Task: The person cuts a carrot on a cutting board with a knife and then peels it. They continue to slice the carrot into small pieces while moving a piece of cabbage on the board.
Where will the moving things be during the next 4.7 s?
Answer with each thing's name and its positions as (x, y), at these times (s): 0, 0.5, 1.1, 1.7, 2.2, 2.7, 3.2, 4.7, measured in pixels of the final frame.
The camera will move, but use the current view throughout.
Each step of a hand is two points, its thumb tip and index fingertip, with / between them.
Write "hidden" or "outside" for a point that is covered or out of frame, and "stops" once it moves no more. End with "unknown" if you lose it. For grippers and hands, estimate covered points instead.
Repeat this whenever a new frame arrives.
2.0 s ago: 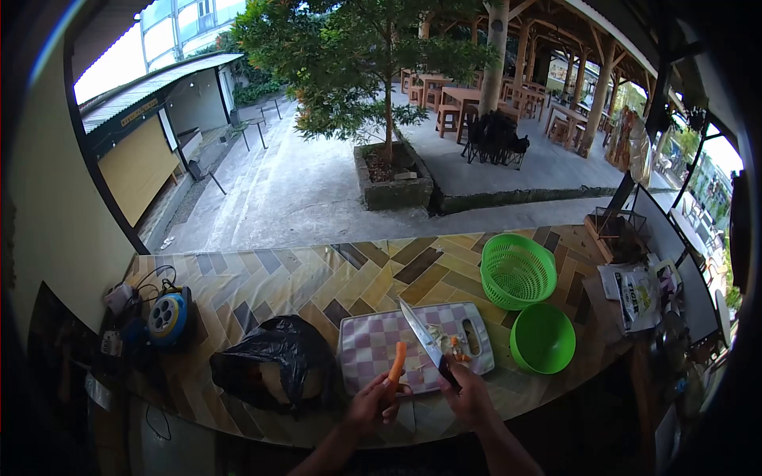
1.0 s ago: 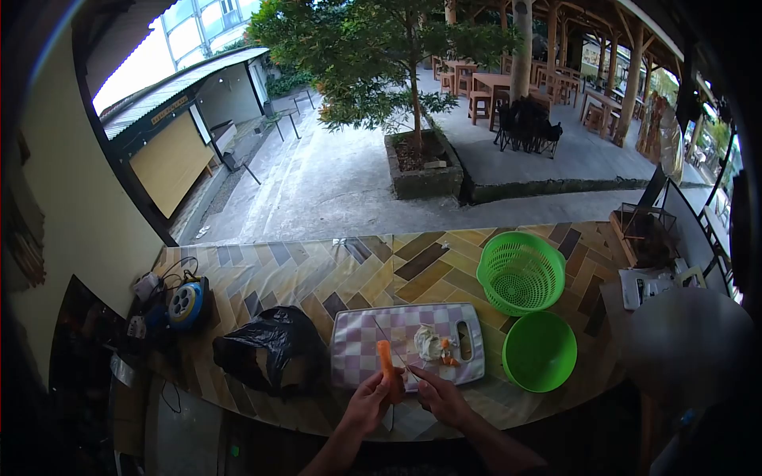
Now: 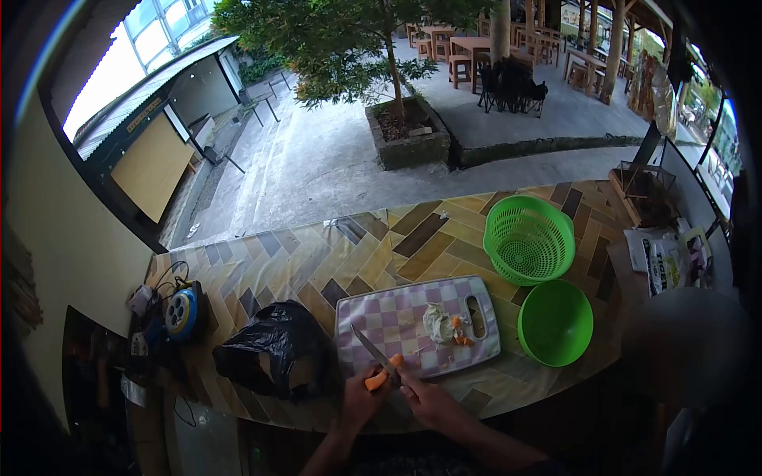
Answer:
large kitchen knife: (380, 356) (383, 356) (387, 352) (411, 330) (411, 326) (389, 376) (379, 381) (371, 381)
carrot: (381, 376) (382, 378) (385, 380) (394, 372) (404, 371) (410, 360) (406, 363) (399, 366)
left hand: (392, 380)/(386, 366) (393, 380)/(391, 368) (396, 382)/(388, 364) (391, 380)/(396, 363) (389, 382)/(397, 366) (410, 385)/(409, 356) (404, 390)/(400, 361) (399, 383)/(398, 363)
right hand: (404, 389)/(402, 370) (408, 390)/(405, 372) (407, 383)/(409, 365) (424, 371)/(421, 353) (425, 360)/(421, 343) (421, 394)/(429, 355) (419, 398)/(418, 366) (411, 399)/(414, 368)

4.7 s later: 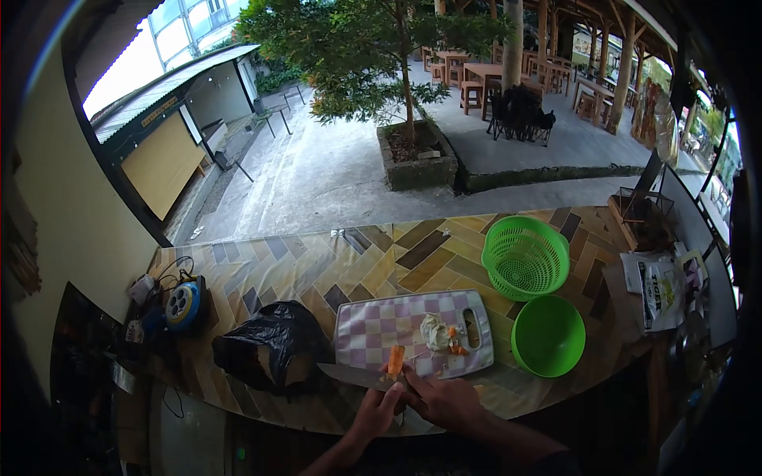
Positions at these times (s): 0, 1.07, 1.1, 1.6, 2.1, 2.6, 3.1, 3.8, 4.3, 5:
large kitchen knife: (368, 378) (372, 371) (372, 371) (373, 372) (372, 371) (369, 372) (369, 371) (368, 367) (367, 372) (428, 334)
left hand: (395, 382)/(394, 364) (393, 379)/(404, 385) (393, 378)/(404, 384) (396, 379)/(410, 394) (394, 380)/(400, 376) (393, 381)/(399, 373) (390, 380)/(401, 385) (388, 375)/(394, 377) (392, 382)/(400, 387) (395, 368)/(393, 357)
right hand: (405, 398)/(410, 369) (406, 392)/(414, 365) (406, 391)/(414, 365) (409, 393)/(413, 363) (404, 392)/(413, 363) (403, 392)/(409, 362) (401, 392)/(407, 362) (400, 390)/(407, 360) (399, 392)/(408, 362) (436, 362)/(429, 356)

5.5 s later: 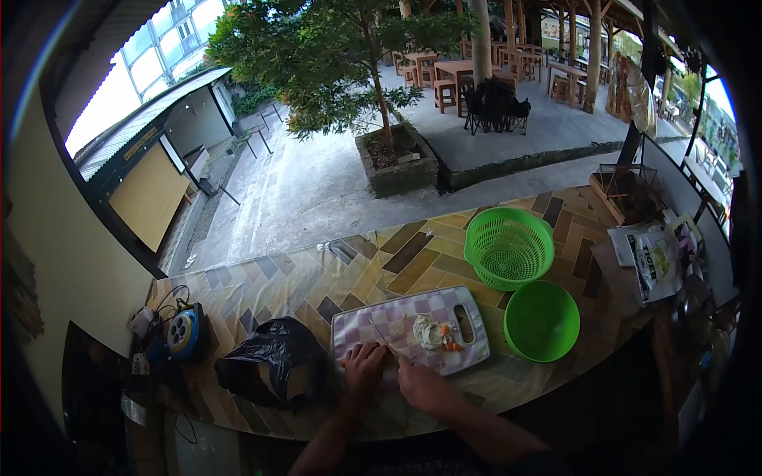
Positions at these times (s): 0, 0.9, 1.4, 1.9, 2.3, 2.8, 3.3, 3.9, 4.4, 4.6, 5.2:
large kitchen knife: (385, 340) (402, 358) (397, 354) (396, 355) (395, 345) (393, 351) (394, 348) (398, 350) (414, 350) (395, 341) (381, 368)
carrot: hidden hidden hidden hidden (386, 348) hidden hidden hidden (372, 368) (377, 362) (388, 362)
left hand: (383, 358)/(385, 350) (386, 348)/(384, 343) (389, 355)/(386, 350) (387, 356)/(386, 350) (387, 354)/(387, 350) (389, 355)/(386, 351) (389, 355)/(388, 350) (387, 356)/(387, 347) (371, 367)/(376, 359) (373, 366)/(383, 356) (387, 385)/(396, 377)
right hand: (399, 372)/(406, 369) (408, 388)/(417, 376) (406, 381)/(415, 384) (407, 386)/(413, 387) (405, 372)/(410, 374) (402, 382)/(408, 381) (403, 383)/(407, 377) (410, 381)/(417, 381) (426, 377)/(438, 377) (413, 374)/(422, 371) (404, 392)/(423, 385)

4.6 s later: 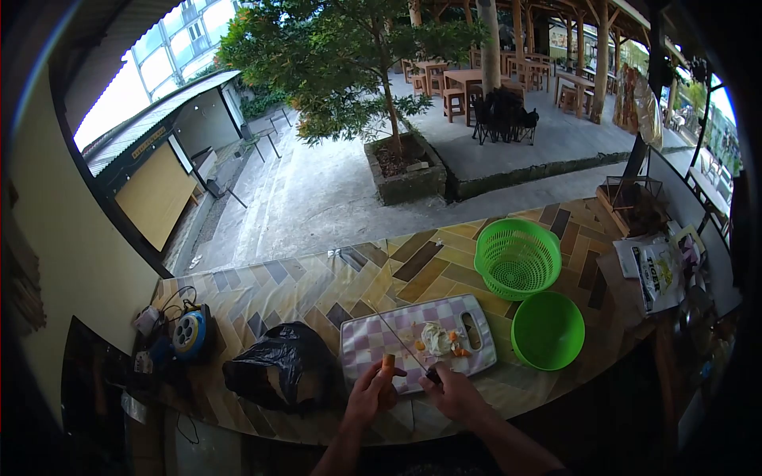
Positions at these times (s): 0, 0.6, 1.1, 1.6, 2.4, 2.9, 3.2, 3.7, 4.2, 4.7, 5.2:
large kitchen knife: (406, 347) (392, 374) (384, 385) (388, 383) (386, 380) (383, 377) (382, 375) (392, 354) (395, 369) (399, 375) (398, 385)
carrot: (387, 368) (399, 368) (401, 373) (402, 372) (405, 370) (401, 370) (400, 370) (399, 381) (405, 390) (412, 369) (415, 372)
left hand: (383, 372)/(393, 362) (397, 390)/(406, 383) (404, 393)/(396, 367) (407, 393)/(405, 372) (404, 383)/(414, 402) (403, 379)/(421, 397) (401, 377)/(421, 393) (398, 378)/(408, 377) (399, 381)/(409, 375) (410, 386)/(420, 385) (419, 389)/(424, 407)
right hand: (423, 380)/(431, 378) (414, 397)/(432, 391) (420, 406)/(440, 394) (425, 403)/(446, 392) (425, 398)/(447, 384) (422, 396)/(448, 383) (421, 394)/(445, 378) (424, 377)/(444, 370) (426, 393)/(444, 389) (428, 394)/(445, 380) (434, 401)/(451, 388)

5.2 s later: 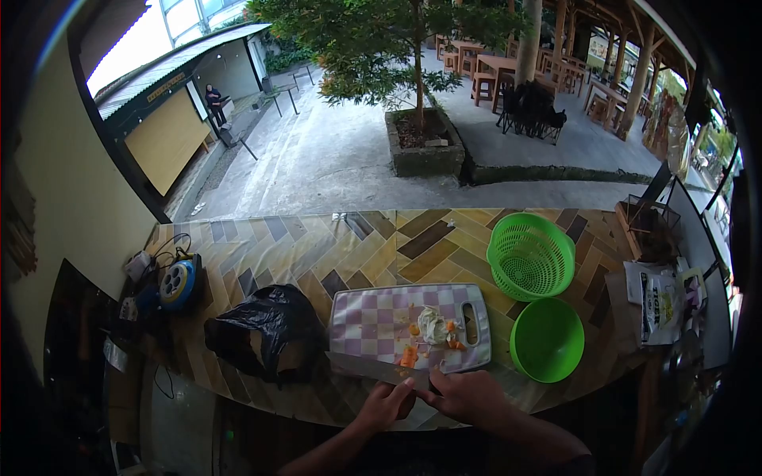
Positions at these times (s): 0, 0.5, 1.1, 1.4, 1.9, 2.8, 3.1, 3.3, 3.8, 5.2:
large kitchen knife: (387, 372) (388, 376) (384, 376) (386, 379) (384, 376) (388, 369) (385, 374) (383, 377) (376, 368) (372, 379)
carrot: (407, 361) (408, 363) (404, 362) (405, 366) (405, 367) (404, 360) (403, 362) (401, 365) (395, 359) (392, 371)
right hand: (423, 397)/(442, 384) (425, 401)/(445, 386) (422, 403)/(442, 373) (425, 404)/(444, 372) (425, 399)/(449, 382) (419, 394)/(436, 378) (422, 399)/(440, 384) (422, 403)/(441, 388) (411, 396)/(434, 385) (405, 406)/(438, 398)

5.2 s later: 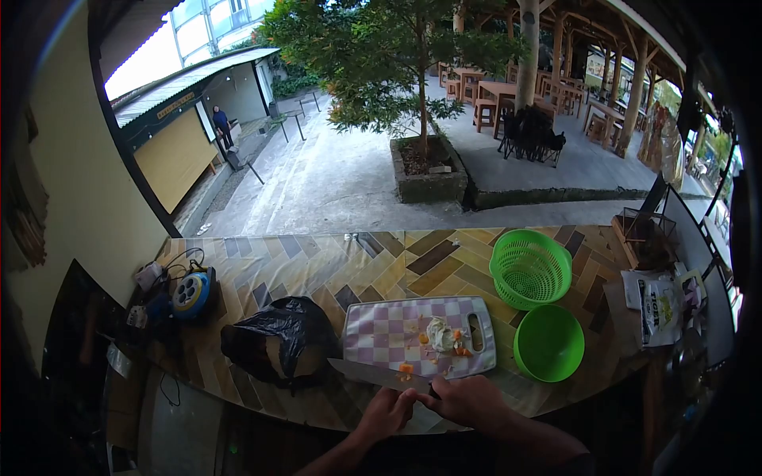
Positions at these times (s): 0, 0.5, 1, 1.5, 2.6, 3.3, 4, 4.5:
large kitchen knife: (387, 377) (399, 346) (379, 373) (379, 366) (384, 358) (391, 359) (398, 348) (386, 366)
carrot: (405, 371) (399, 387) (399, 362) (398, 357) (398, 352) (405, 356) (404, 382) (405, 365)
left hand: (411, 388)/(411, 407) (392, 372)/(408, 373) (396, 382)/(394, 397) (396, 374)/(393, 396) (390, 369)/(404, 370) (399, 368)/(418, 387) (395, 361)/(412, 370) (396, 376)/(409, 386)
right hand: (418, 401)/(448, 395) (425, 379)/(442, 376) (414, 395)/(433, 385) (413, 390)/(438, 383) (417, 384)/(437, 377) (423, 384)/(448, 375) (427, 372)/(447, 368) (419, 391)/(444, 385)

